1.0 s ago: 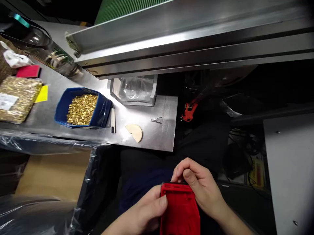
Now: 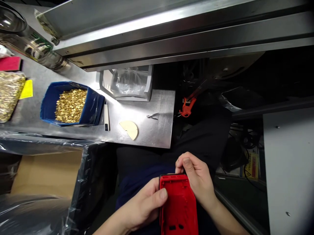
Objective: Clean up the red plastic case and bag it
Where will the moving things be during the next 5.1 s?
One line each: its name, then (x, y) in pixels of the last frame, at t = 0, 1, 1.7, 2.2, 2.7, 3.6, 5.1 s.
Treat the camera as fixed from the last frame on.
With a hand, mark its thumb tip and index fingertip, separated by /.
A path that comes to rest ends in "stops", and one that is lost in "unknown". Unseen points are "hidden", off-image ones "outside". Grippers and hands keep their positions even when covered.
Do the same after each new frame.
red plastic case with black trim: (178, 205) (168, 200) (159, 201) (163, 195) (169, 197) (167, 200) (162, 194)
metal nail clippers: (153, 116) (153, 116) (157, 132) (162, 179) (165, 177) (159, 175) (177, 138)
left hand: (168, 190)/(186, 186) (160, 193)/(176, 172) (142, 223)/(166, 168) (163, 212)/(169, 164) (170, 210)/(176, 166) (157, 199)/(173, 168) (147, 190)/(167, 164)
right hand: (183, 157)/(178, 170) (193, 144)/(187, 145) (157, 132)/(158, 132) (169, 186)/(164, 180) (172, 185)/(165, 178) (171, 183)/(162, 174) (176, 139)/(176, 137)

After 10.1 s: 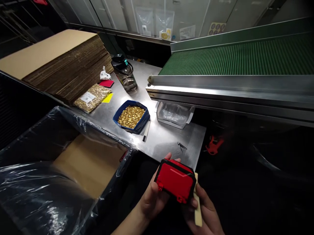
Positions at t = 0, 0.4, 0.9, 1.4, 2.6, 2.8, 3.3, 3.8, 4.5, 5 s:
red plastic case with black trim: (175, 181) (173, 183) (172, 214) (168, 211) (168, 209) (169, 212) (168, 209) (168, 204) (160, 194) (163, 192)
beige half-round pad: (197, 201) (199, 199) (193, 185) (183, 224) (171, 207) (173, 218) (175, 206) (175, 194) (164, 140) (164, 140)
orange air blow gun: (214, 145) (214, 145) (214, 145) (214, 145) (214, 145) (214, 145) (214, 145) (214, 145) (214, 145) (213, 156)
left hand: (154, 186)/(170, 160) (148, 187)/(169, 159) (166, 198)/(184, 181) (164, 180)/(176, 187) (165, 179)/(174, 186) (165, 179)/(175, 186) (165, 179)/(174, 186) (164, 177)/(173, 184) (154, 172)/(162, 171) (157, 175)/(162, 170)
right hand: (197, 185)/(190, 186) (195, 184)/(189, 187) (187, 175)/(182, 175) (185, 233)/(183, 230) (177, 214)/(181, 217) (178, 215)/(181, 219) (176, 209)/(179, 212) (177, 206)/(178, 208) (202, 146)/(199, 142) (218, 155)/(208, 149)

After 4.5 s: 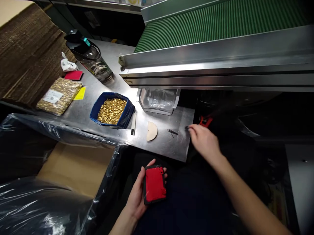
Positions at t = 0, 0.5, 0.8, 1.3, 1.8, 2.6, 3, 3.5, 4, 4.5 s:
red plastic case with black trim: (155, 184) (157, 181) (159, 182) (164, 189) (168, 193) (156, 187) (153, 186) (168, 156) (166, 150) (158, 154)
orange air blow gun: (205, 121) (202, 137) (203, 187) (216, 213) (216, 177) (199, 126) (202, 124) (202, 124) (202, 124) hidden
left hand: (146, 165)/(154, 161) (149, 168)/(155, 160) (153, 177)/(155, 162) (174, 202)/(157, 160) (171, 211)/(167, 160) (144, 168)/(160, 163) (139, 169)/(156, 163) (165, 144)/(165, 143) (163, 144)/(160, 135) (160, 149)/(159, 137)
right hand: (190, 130)/(187, 126) (206, 135)/(197, 130) (212, 185)/(207, 178) (236, 203)/(233, 206) (234, 183)/(235, 187) (201, 125)/(198, 121) (205, 132)/(202, 127) (171, 127)/(165, 122) (153, 104)/(157, 100) unknown

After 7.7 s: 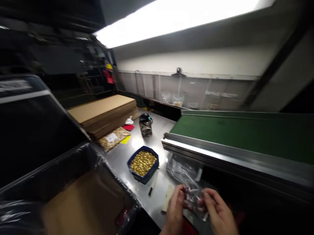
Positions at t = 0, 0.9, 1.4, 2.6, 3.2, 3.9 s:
red plastic case with black trim: (187, 228) (187, 228) (187, 228) outside outside outside
small clear plastic bag: (193, 198) (182, 220) outside outside outside outside
left hand: (182, 192)/(191, 192) (172, 214)/(165, 216) (174, 230)/(170, 222) outside outside outside
right hand: (203, 195)/(200, 194) outside outside outside outside outside

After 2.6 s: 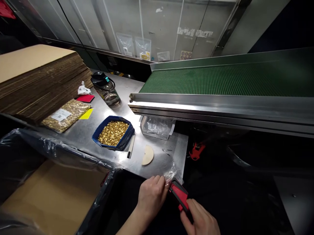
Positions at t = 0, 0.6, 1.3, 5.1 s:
red plastic case with black trim: (181, 198) (190, 187) (184, 208) hidden
small clear plastic bag: (172, 178) (181, 177) (175, 189) hidden
left hand: (167, 180)/(165, 188) (173, 182)/(176, 187) (177, 196)/(182, 197) (110, 131)/(106, 132)
right hand: (183, 211)/(181, 210) (192, 195)/(192, 199) (181, 210)/(179, 214) unknown

